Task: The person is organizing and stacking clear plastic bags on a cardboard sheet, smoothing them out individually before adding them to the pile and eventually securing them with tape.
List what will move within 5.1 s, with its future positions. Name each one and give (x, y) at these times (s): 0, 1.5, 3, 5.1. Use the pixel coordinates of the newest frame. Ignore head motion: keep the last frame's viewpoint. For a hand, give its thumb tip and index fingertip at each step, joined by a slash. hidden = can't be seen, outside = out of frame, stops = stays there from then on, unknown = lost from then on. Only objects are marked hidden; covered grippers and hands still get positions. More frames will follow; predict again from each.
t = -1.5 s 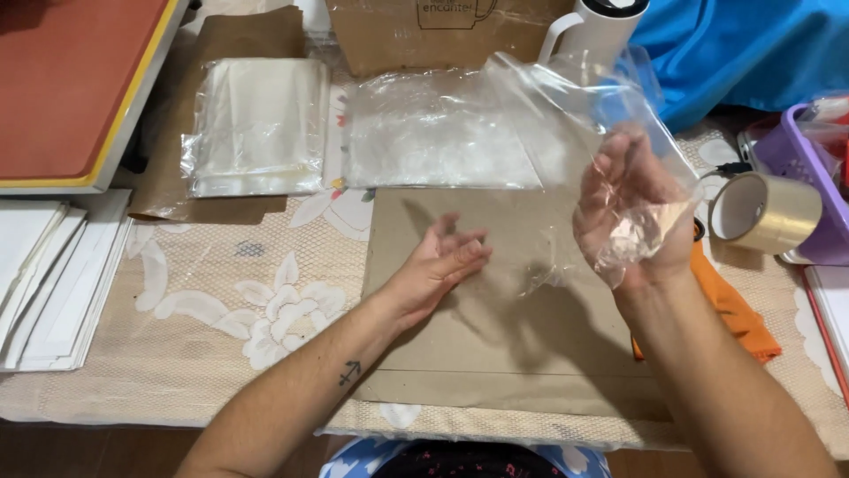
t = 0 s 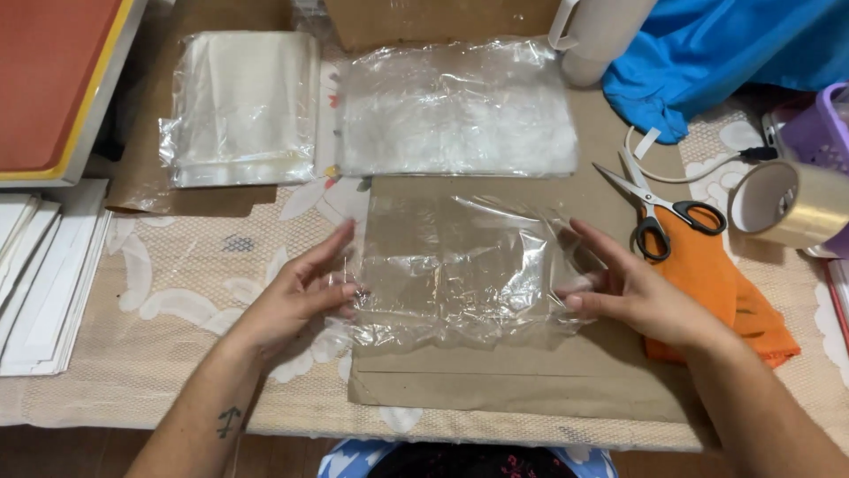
clear plastic bag: (458, 275) (496, 286) (472, 230) (462, 89)
crinkled bundle of clear plastic bags: hidden outside hidden (563, 226)
left hand: (352, 294)/(347, 218) (404, 352)/(398, 251) (381, 241)/(389, 235) (381, 172)/(451, 163)
right hand: (573, 306)/(573, 220) (543, 334)/(569, 255) (583, 236)/(616, 218) (738, 277)/(727, 248)

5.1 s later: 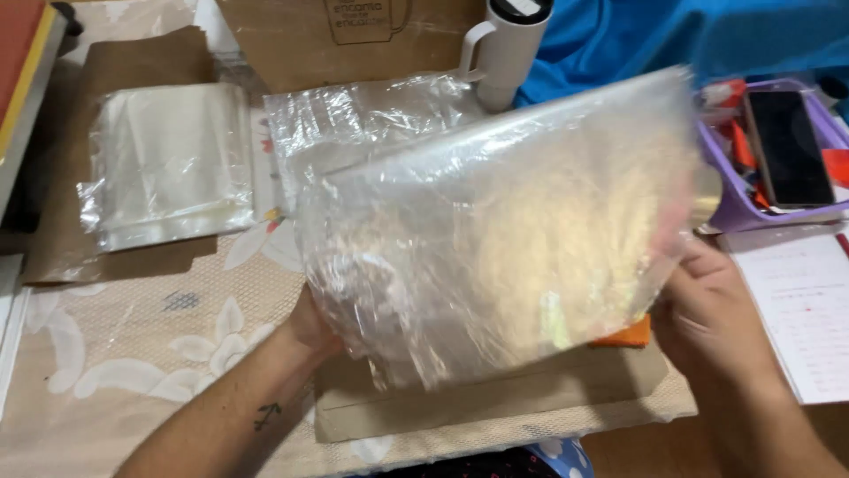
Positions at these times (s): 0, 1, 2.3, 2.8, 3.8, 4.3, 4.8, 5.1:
crinkled bundle of clear plastic bags: (497, 239) (415, 340) (403, 349) stops
clear plastic bag: hidden hidden (377, 85) (381, 139) (381, 143) hidden hidden hidden
clear plastic bag: hidden hidden hidden hidden (400, 339) (432, 96) (376, 127) (387, 144)
left hand: (313, 217)/(385, 196) (344, 330)/(343, 295) (298, 164)/(268, 142) (295, 169)/(284, 137) (421, 244)/(407, 247) (357, 216)/(351, 164) (258, 105)/(261, 111) (287, 111)/(277, 113)
right hand: (644, 265)/(633, 241) (490, 272)/(484, 262) (494, 21)/(489, 47) (476, 124)/(489, 144) (437, 260)/(426, 225) outside (473, 95)/(478, 115) (469, 123)/(482, 133)

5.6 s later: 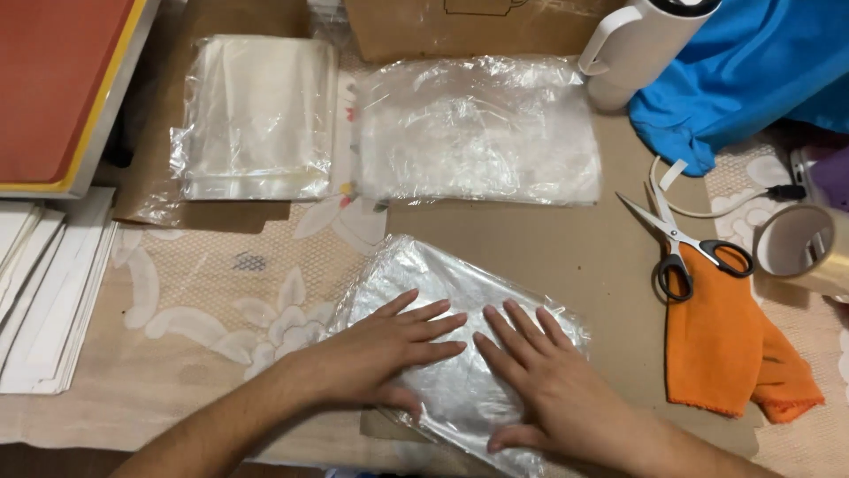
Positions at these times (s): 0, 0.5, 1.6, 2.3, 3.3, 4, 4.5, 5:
crinkled bundle of clear plastic bags: (458, 352) (459, 363) (331, 429) (747, 271) outside stops
clear plastic bag: hidden (487, 321) (509, 309) (490, 343) (510, 319) (478, 313) stops
left hand: (416, 414)/(463, 345) (468, 258)/(464, 242) (247, 356)/(269, 345) (650, 239)/(638, 221) (475, 311)/(484, 232) (477, 122)/(477, 99) (438, 110)/(411, 86) (378, 108)/(351, 102)
right hand: (484, 442)/(473, 332) (540, 347)/(561, 261) (677, 263)/(666, 243) (755, 327)/(774, 281) (768, 290)/(841, 253) (471, 90)/(480, 73) (515, 104)/(534, 87) (560, 115)/(601, 109)

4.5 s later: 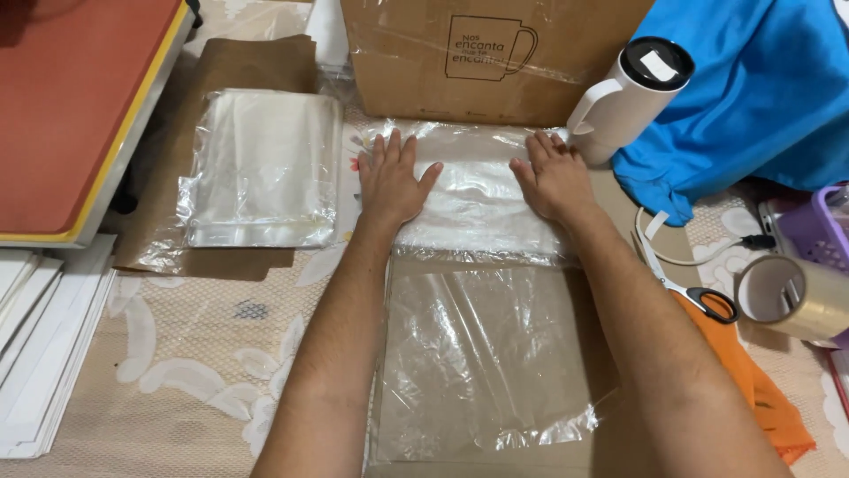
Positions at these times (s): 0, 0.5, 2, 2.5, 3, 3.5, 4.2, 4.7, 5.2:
thick stack of long clear plastic bags: (474, 193) (473, 191) (484, 190) (463, 186) (480, 179) (460, 192) (452, 185) (447, 176) (515, 147)
left hand: (440, 162)/(414, 139) (384, 160)/(356, 153) (472, 193)/(484, 176) (473, 197)/(480, 176) (478, 204)/(489, 174) (431, 151)/(452, 143) (368, 143)/(428, 141) (379, 120)/(424, 113) (450, 87)/(472, 105)
right hand: (511, 158)/(527, 141) (554, 170)/(590, 164) (555, 171)/(576, 175) (525, 158)/(545, 143) (547, 128)/(582, 135) (460, 126)/(471, 114) (493, 154)/(509, 171) (453, 179)/(476, 187) (524, 174)/(518, 170)

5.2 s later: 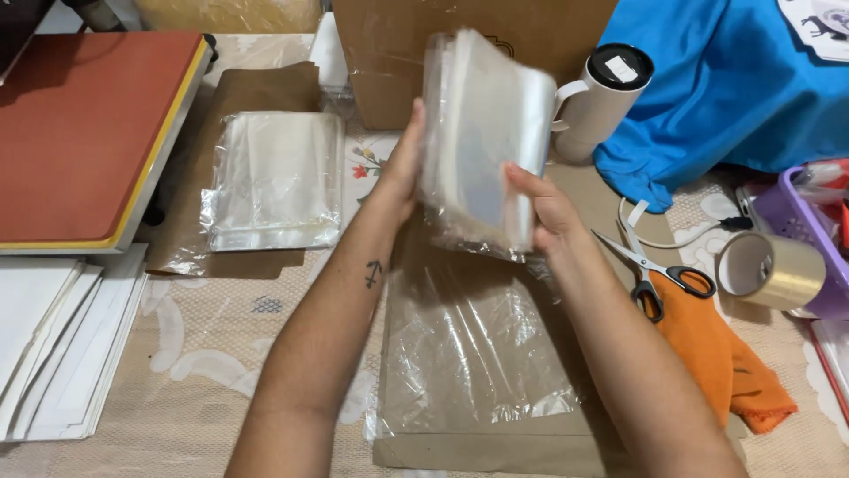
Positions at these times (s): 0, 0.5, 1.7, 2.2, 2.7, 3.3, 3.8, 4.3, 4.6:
clear plastic bag: (478, 345) (478, 345) (478, 345) (491, 346) (481, 321) (472, 285) (462, 284) (463, 262) (460, 256)
thick stack of long clear plastic bags: (487, 143) (476, 179) (482, 135) (560, 178) (633, 207) (631, 210) (630, 214) (626, 216) (622, 223)
left hand: (426, 94)/(452, 111) (437, 170)/(437, 167) (475, 182)/(454, 159) (472, 315)/(449, 256) (394, 280)/(416, 251) (557, 354)/(559, 338) (519, 364)/(539, 339) (487, 322)/(512, 305) (512, 314)/(490, 331)
right hand: (503, 171)/(500, 169) (490, 184)/(502, 173) (546, 167)/(528, 160) (618, 218)/(598, 214) (676, 253)/(657, 245) (672, 259)/(656, 249) (669, 258)/(660, 253) (668, 257)/(658, 253) (664, 260)/(648, 255)

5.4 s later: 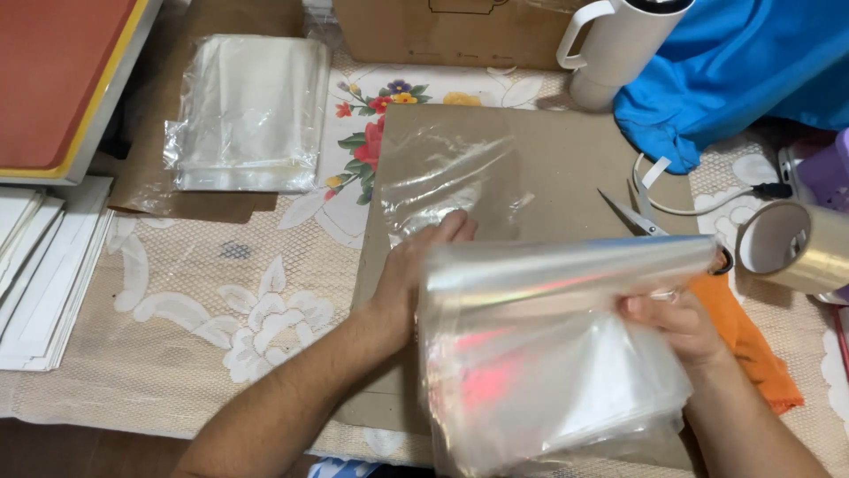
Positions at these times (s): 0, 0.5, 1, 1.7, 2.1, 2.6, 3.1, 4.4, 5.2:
clear plastic bag: (448, 183) (454, 192) (470, 182) (459, 180) (459, 180) (459, 180) (459, 180) (456, 174) (449, 172)
thick stack of long clear plastic bags: (557, 348) (570, 362) (593, 310) (578, 338) (562, 326) (543, 270) (490, 281) (631, 274) (611, 273)
left hand: (462, 261)/(464, 241) (469, 245)/(475, 241) (463, 256)/(502, 210) (499, 268)/(468, 193) (481, 284)/(490, 258) (379, 248)/(485, 205) (480, 255)/(513, 238) (428, 257)/(452, 251) (450, 240)/(454, 244)
right hand: (629, 307)/(609, 280) (633, 337)/(621, 310) (661, 313)/(653, 307) (648, 348)/(649, 341) (639, 353)/(641, 306) (624, 349)/(627, 304) (563, 449)/(576, 296) (680, 359)/(663, 344) (662, 355)/(655, 321)

